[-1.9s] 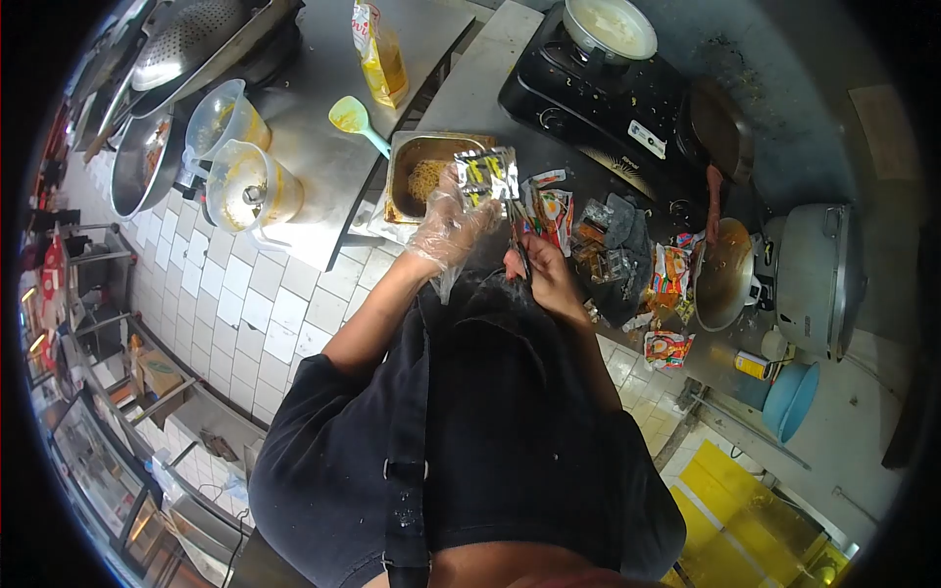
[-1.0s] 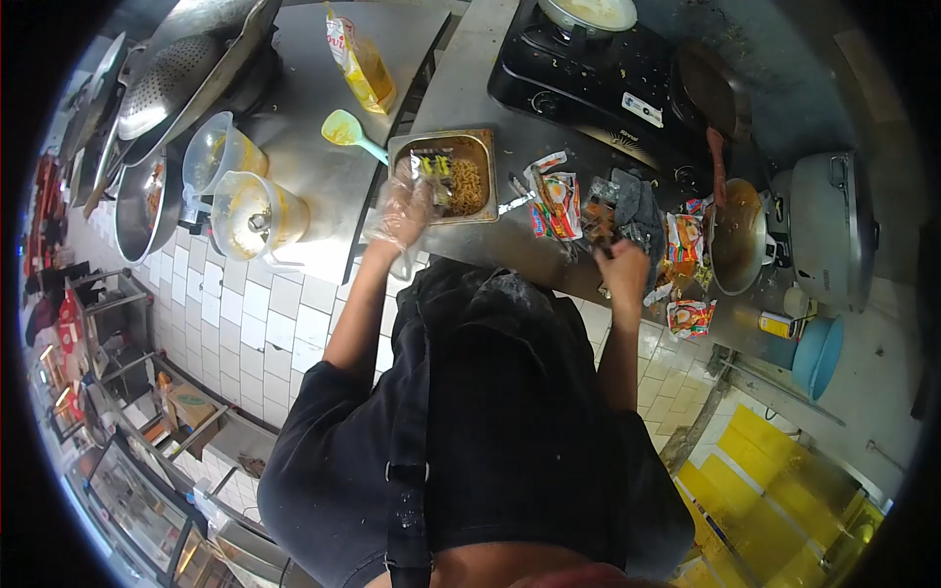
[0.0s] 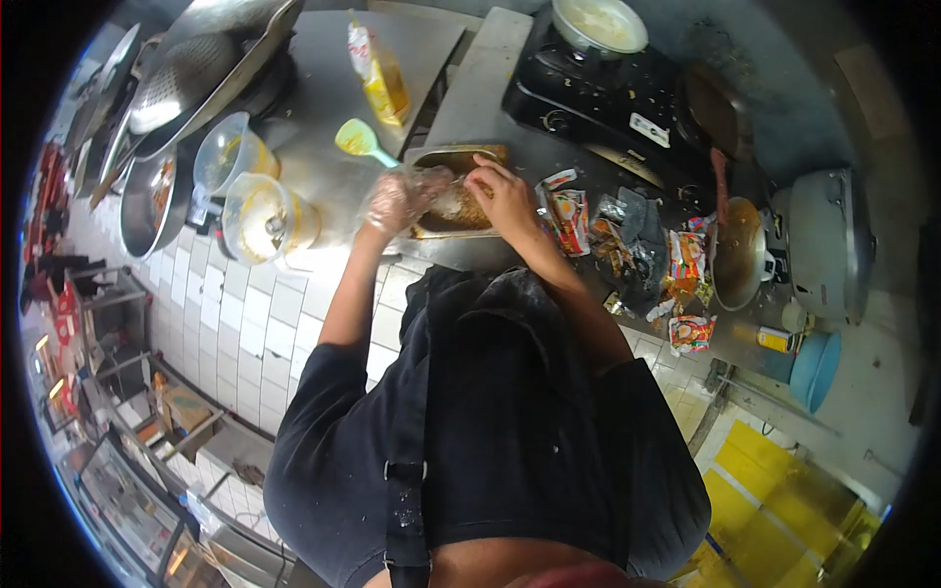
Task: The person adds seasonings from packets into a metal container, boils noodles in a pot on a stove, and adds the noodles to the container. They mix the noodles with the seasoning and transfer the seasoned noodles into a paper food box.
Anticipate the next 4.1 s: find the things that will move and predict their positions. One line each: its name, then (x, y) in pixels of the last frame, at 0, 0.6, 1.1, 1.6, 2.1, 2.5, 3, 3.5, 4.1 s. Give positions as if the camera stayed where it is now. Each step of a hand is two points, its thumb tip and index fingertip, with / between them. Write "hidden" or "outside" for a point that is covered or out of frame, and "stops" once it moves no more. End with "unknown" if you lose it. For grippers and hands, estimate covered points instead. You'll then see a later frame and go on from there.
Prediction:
silver and yellow foil seasoning packet: (450, 184) (473, 186) (507, 190) hidden hidden hidden hidden hidden hidden
metal tongs: hidden hidden hidden (629, 241) (603, 223) (675, 55) (603, 17) (650, 31) (610, 21)
left hand: (441, 190)/(445, 175) (461, 198)/(459, 182) (475, 187)/(475, 182) (408, 169)/(397, 163) (405, 178)/(396, 175) (399, 232)/(392, 223) (371, 339)/(367, 339) (358, 314)/(342, 311) (372, 330)/(356, 331)
right hand: (467, 184)/(471, 177) (473, 194)/(474, 190) (510, 196)/(508, 193) (639, 252)/(654, 246) (612, 254)/(627, 235) (694, 84)/(709, 97) (612, 22)/(620, 27) (669, 35)/(684, 42) (631, 21)/(635, 26)

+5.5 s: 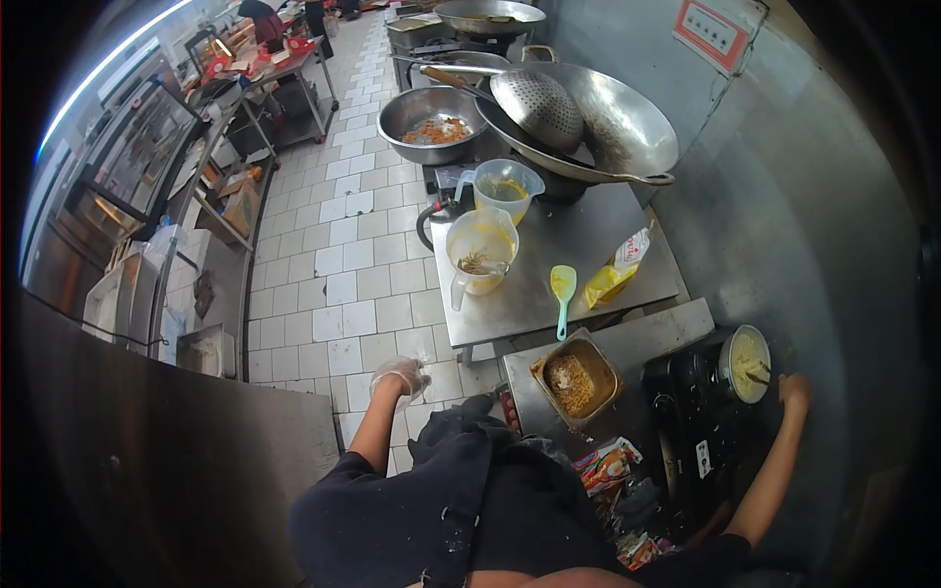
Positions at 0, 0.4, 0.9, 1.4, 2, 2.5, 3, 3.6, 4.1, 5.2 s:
metal tongs: (763, 376) (770, 371) (753, 389) (757, 362) (771, 389) (747, 380) (742, 374) (757, 397) (753, 373) (739, 399)
left hand: (427, 381)/(418, 370) (427, 382)/(419, 365) (426, 381)/(418, 367) (424, 384)/(416, 368) (440, 380)/(436, 364) (416, 393)/(405, 381) (421, 393)/(413, 381) (396, 423)/(400, 428) (398, 393)/(401, 393) (400, 417)/(404, 420)
right hand: (784, 376)/(791, 390) (788, 395)/(789, 394) (762, 402)/(772, 391) (763, 378)/(763, 381) (790, 405)/(790, 406) (764, 385)/(768, 387) (762, 373)/(762, 377) (775, 406)/(778, 408) (760, 385)/(765, 388) (737, 418)/(734, 427)

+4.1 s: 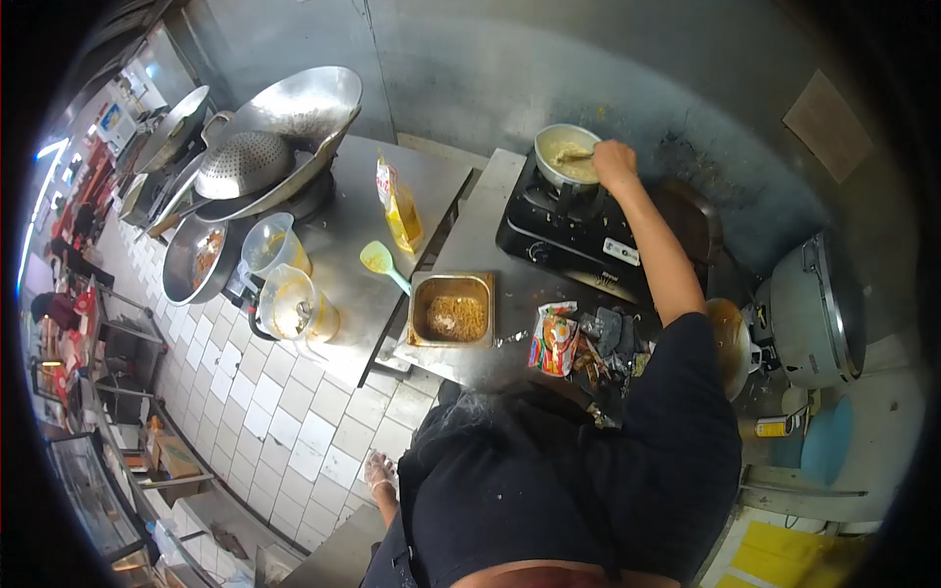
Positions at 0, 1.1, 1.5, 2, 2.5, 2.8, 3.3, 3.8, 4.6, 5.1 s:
metal tongs: (578, 157) (589, 186) (594, 182) (578, 166) (602, 159) (585, 168) (599, 149) (581, 154) (587, 158) (613, 183)
left hand: (375, 453)/(378, 451) (398, 466)/(404, 465) (401, 470)/(408, 470) (390, 458)/(395, 457) (397, 459)/(402, 459) (398, 458)/(403, 458) (398, 461)/(402, 462) (397, 455)/(400, 455) (403, 452)/(411, 454) (414, 479)/(417, 479)
right hand: (594, 158)/(602, 156) (602, 201)/(611, 208) (613, 202)/(622, 212) (589, 178)/(603, 179) (624, 157)/(631, 152) (600, 173)/(608, 174) (618, 153)/(630, 152) (592, 159)/(602, 161) (594, 159)/(611, 162) (625, 203)/(643, 200)

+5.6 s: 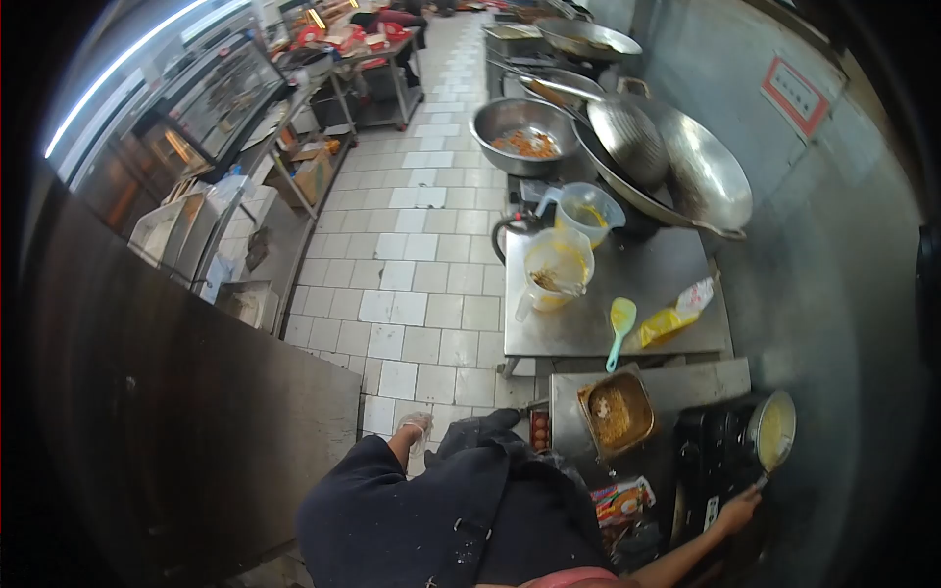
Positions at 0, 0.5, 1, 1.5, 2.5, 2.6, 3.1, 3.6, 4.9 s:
metal tongs: (766, 475) (764, 471) (712, 503) (692, 519) outside outside outside (615, 561) hidden
left hand: (430, 419)/(431, 418) (426, 421)/(429, 429) (444, 394)/(442, 404) (677, 406)/(675, 411) (743, 456)/(741, 458) (744, 459)/(743, 460) (743, 456)/(736, 460) (697, 451)/(693, 448) outside
right hand: (756, 483)/(756, 491) (752, 490)/(749, 499) (696, 523)/(693, 531) (676, 539)/(671, 545) outside outside outside (595, 576)/(582, 584) (636, 538)/(632, 548)

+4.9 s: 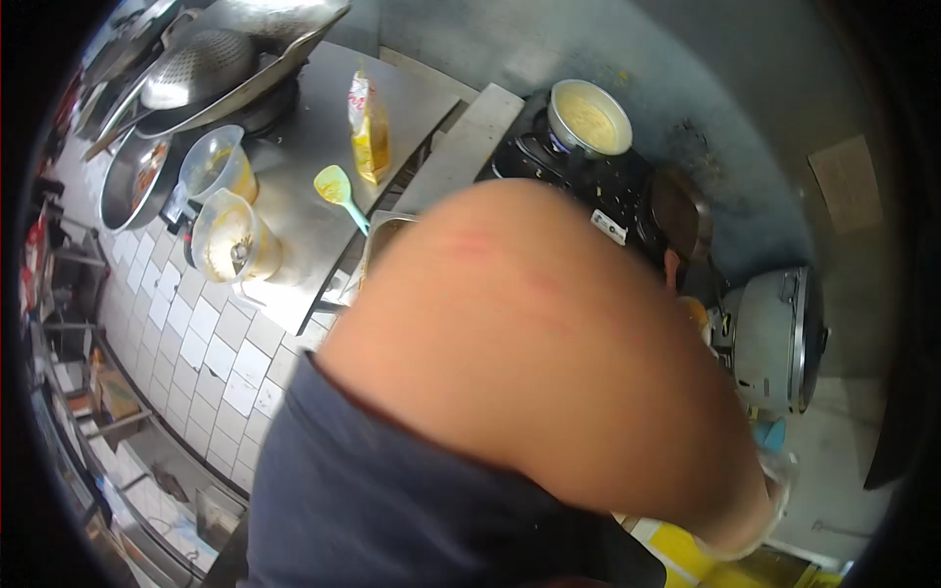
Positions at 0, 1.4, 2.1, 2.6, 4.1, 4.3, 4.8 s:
metal tongs: hidden (590, 123) (608, 141) (606, 115) (630, 264) (631, 271) (634, 285)
square metal container: (385, 243) (385, 243) (416, 258) (417, 258) (463, 246) (467, 253) (467, 253)
yellow noodles: (590, 121) (585, 114) (591, 120) (579, 101) (592, 121) stops
left hand: (693, 463)/(708, 456) (357, 287)/(358, 287) (369, 280)/(365, 287) (368, 287)/(365, 283) (456, 292)/(450, 304) (458, 290)/(452, 303) (550, 187)/(549, 198)
right hand: (567, 326)/(576, 333) (606, 136)/(610, 142) (620, 148)/(632, 152) (619, 129)/(618, 139) (635, 306)/(624, 314) (634, 308)/(628, 318) (637, 323)/(636, 331)

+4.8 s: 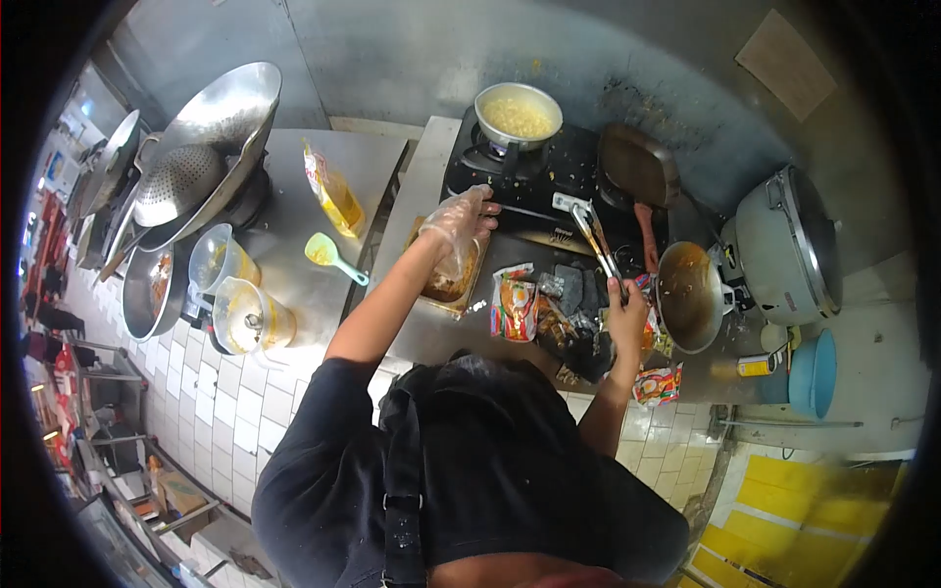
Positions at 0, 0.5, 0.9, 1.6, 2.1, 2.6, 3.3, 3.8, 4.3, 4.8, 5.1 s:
metal tongs: (598, 245) (604, 278) (583, 266) (572, 273) (581, 260) (492, 229) (387, 301) (446, 245) (500, 240) (485, 283) (507, 270)
small pot with black handle: (518, 116) (518, 116) (518, 116) (518, 115) (491, 131) (396, 256) (375, 294) (361, 288) (354, 282) (358, 277) (368, 269)
yellow noodles: (518, 118) (518, 118) (518, 118) (517, 116) (487, 135) (392, 264) (369, 301) (385, 263) (423, 253) (425, 287) (425, 291)
left hand: (486, 187)/(493, 197) (478, 230)/(473, 229) (471, 220)/(470, 219) (531, 136)/(542, 149) (486, 199)/(483, 202) (397, 363)/(386, 354) (398, 398)/(399, 401) (378, 387)/(383, 390) (369, 381)/(374, 387) (369, 375)/(374, 380) (374, 370)/(373, 370)
right hand: (612, 280)/(619, 288) (622, 317)/(628, 298) (603, 294)/(610, 300) (592, 299)/(601, 304) (599, 292)/(607, 296) (526, 250)/(531, 244) (414, 301)/(428, 294) (491, 262)/(486, 264) (534, 260)/(541, 278) (509, 289)/(529, 285) (527, 285)/(547, 279)

